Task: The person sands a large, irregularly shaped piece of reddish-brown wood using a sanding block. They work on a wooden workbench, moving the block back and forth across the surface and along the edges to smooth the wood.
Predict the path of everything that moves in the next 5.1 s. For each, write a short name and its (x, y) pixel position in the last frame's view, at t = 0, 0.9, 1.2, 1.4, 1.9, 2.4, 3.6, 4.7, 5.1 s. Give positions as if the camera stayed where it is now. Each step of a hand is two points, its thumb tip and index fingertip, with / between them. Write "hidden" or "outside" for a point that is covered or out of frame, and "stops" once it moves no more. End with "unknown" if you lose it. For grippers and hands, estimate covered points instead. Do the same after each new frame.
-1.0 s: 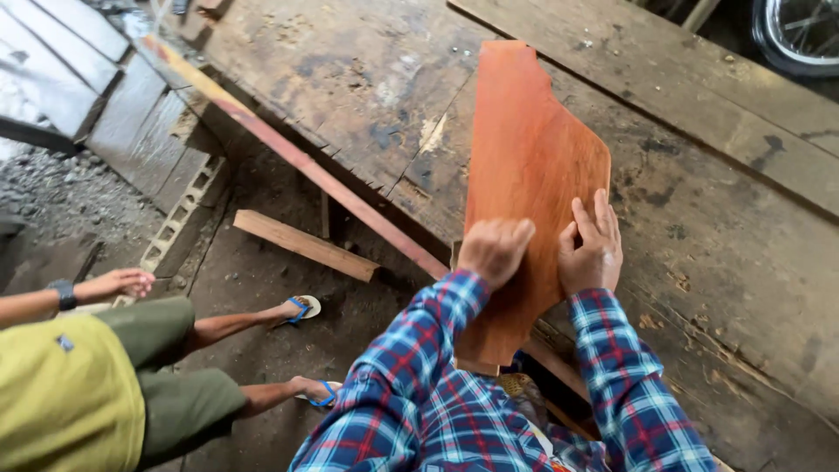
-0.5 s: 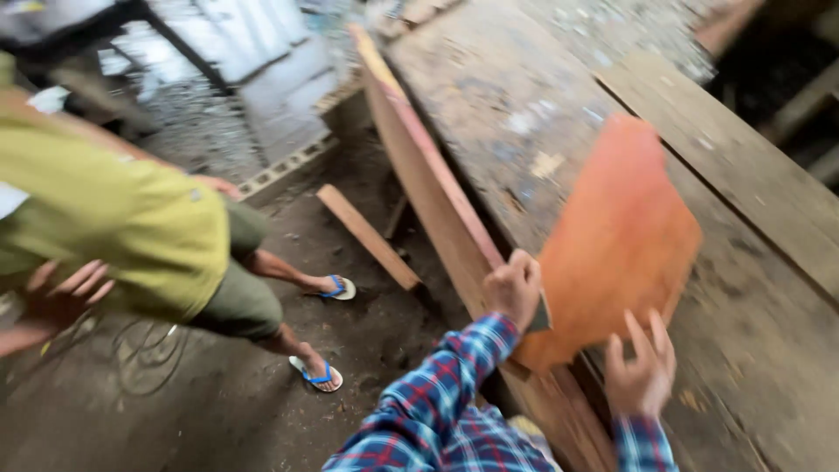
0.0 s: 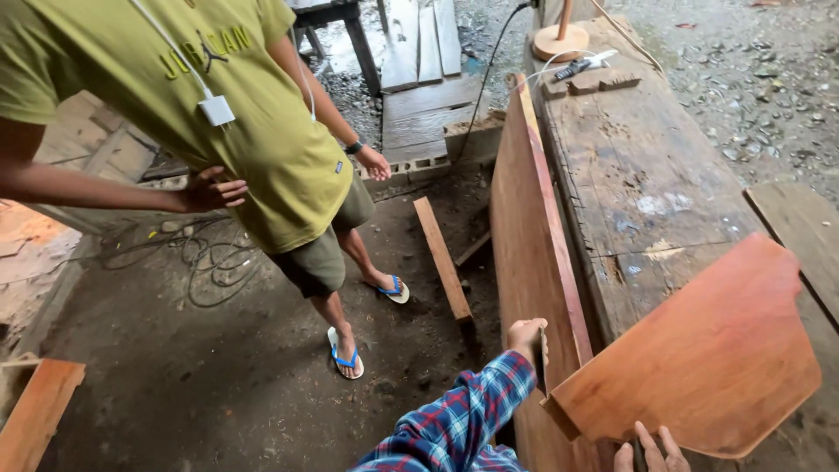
irregular reddish-brown wooden panel: (708, 354) (716, 351) (716, 351) (716, 351) (716, 351) (727, 351) (780, 337) (709, 356) (715, 360)
thin dark sanding block: (541, 359) (556, 372) (592, 395) (606, 397) (614, 377) hidden (659, 350) (594, 376) (604, 364)
left hand: (546, 325)/(540, 327) (560, 334)/(557, 347) (598, 340)/(592, 357) (608, 345)/(604, 369) (648, 349)/(618, 349) (679, 370)/(674, 364) (701, 321)/(681, 297) (643, 359)/(627, 339) (651, 344)/(637, 331)
right hand: (631, 451)/(627, 443) (597, 444)/(612, 424) (596, 424)/(601, 416) (618, 429)/(617, 424) (717, 423)/(714, 421) (767, 402)/(802, 391) (767, 399)/(793, 383) (657, 421)/(702, 410) (665, 413)/(706, 404)

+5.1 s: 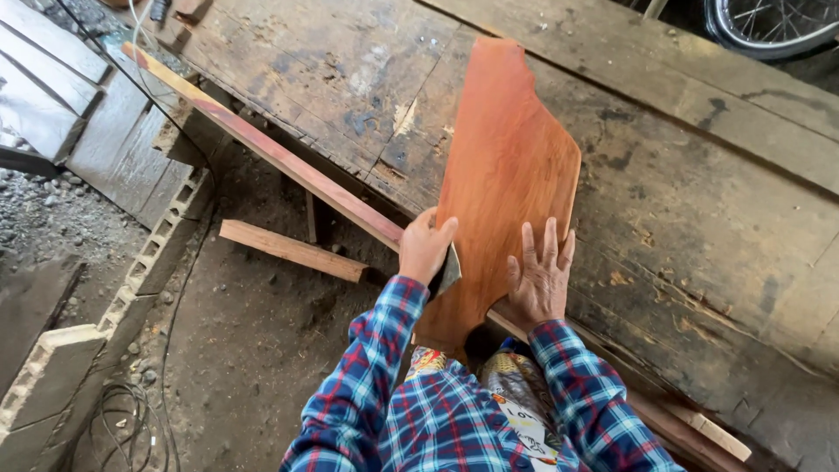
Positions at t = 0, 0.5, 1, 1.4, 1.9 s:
irregular reddish-brown wooden panel: (506, 184) (509, 184) (508, 195) (507, 204) (508, 194)
thin dark sanding block: (447, 269) (468, 271) (507, 173) (524, 92) (486, 197)
left hand: (458, 223)/(445, 214) (475, 222)/(467, 226) (515, 126)/(508, 122) (528, 46)/(525, 40) (508, 154)/(508, 148)
right hand: (511, 259)/(526, 226) (547, 217)/(577, 191) (552, 208)/(586, 183) (554, 204)/(587, 186) (555, 212)/(587, 192)

